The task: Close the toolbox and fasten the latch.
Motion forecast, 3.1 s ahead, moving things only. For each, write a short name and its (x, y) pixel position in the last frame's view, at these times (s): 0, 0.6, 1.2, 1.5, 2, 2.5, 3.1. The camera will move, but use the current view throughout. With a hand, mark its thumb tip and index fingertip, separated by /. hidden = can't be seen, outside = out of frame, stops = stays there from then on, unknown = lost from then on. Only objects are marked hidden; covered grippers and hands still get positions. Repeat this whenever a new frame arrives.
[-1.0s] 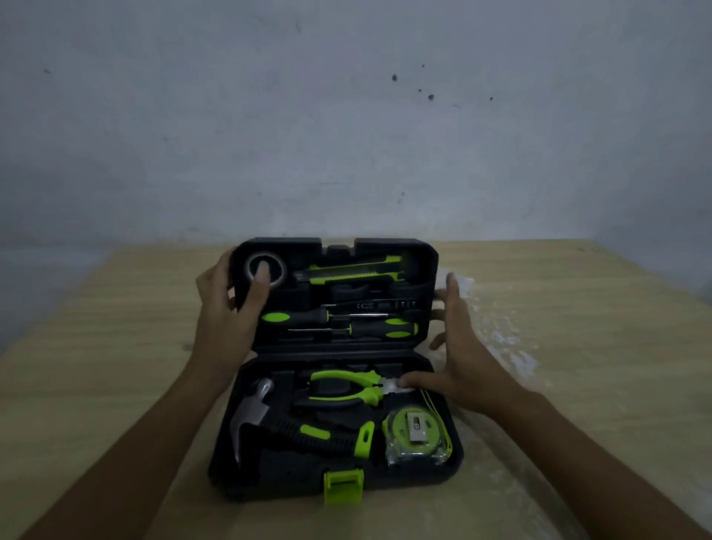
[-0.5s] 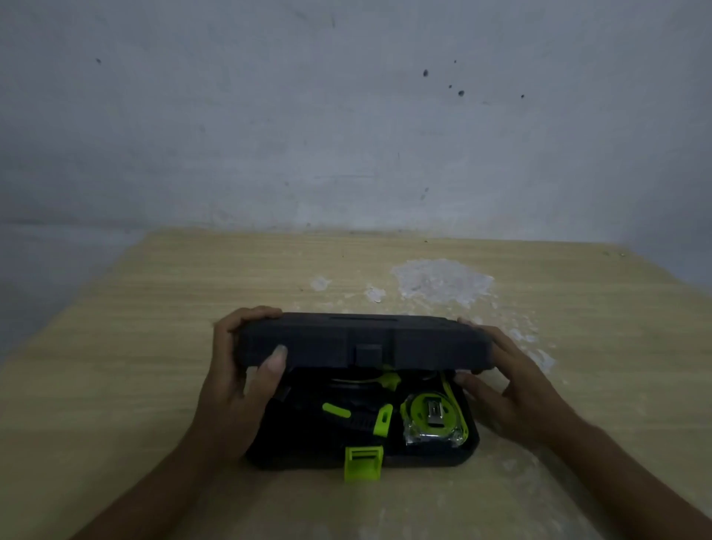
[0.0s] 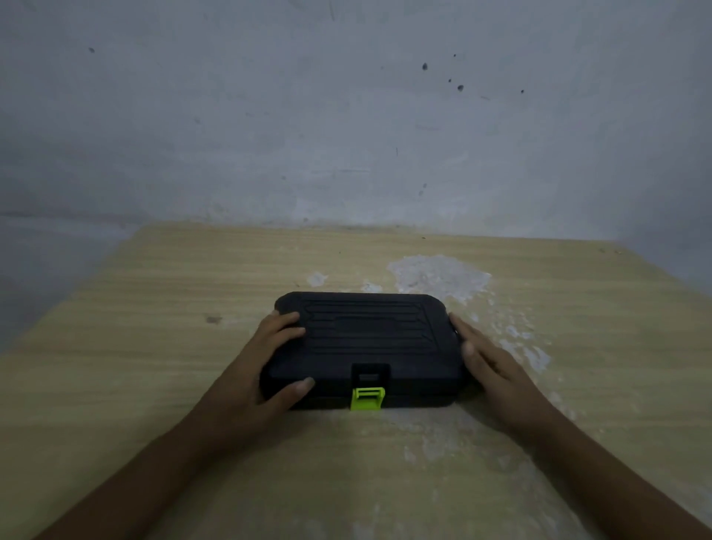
black toolbox with green latch: (363, 350) (362, 346) (362, 338) (362, 334) (361, 337) (360, 321) (359, 252)
left hand: (310, 379)/(305, 326) (360, 409)/(337, 331) (349, 404)/(344, 324) (354, 364)/(348, 327) (355, 372)/(348, 327) (352, 354)/(344, 312) (349, 274)/(339, 238)
right hand: (458, 345)/(443, 314) (391, 399)/(394, 341) (374, 394)/(387, 335) (377, 368)/(384, 337) (365, 387)/(378, 335) (367, 366)/(381, 318) (366, 277)/(392, 238)

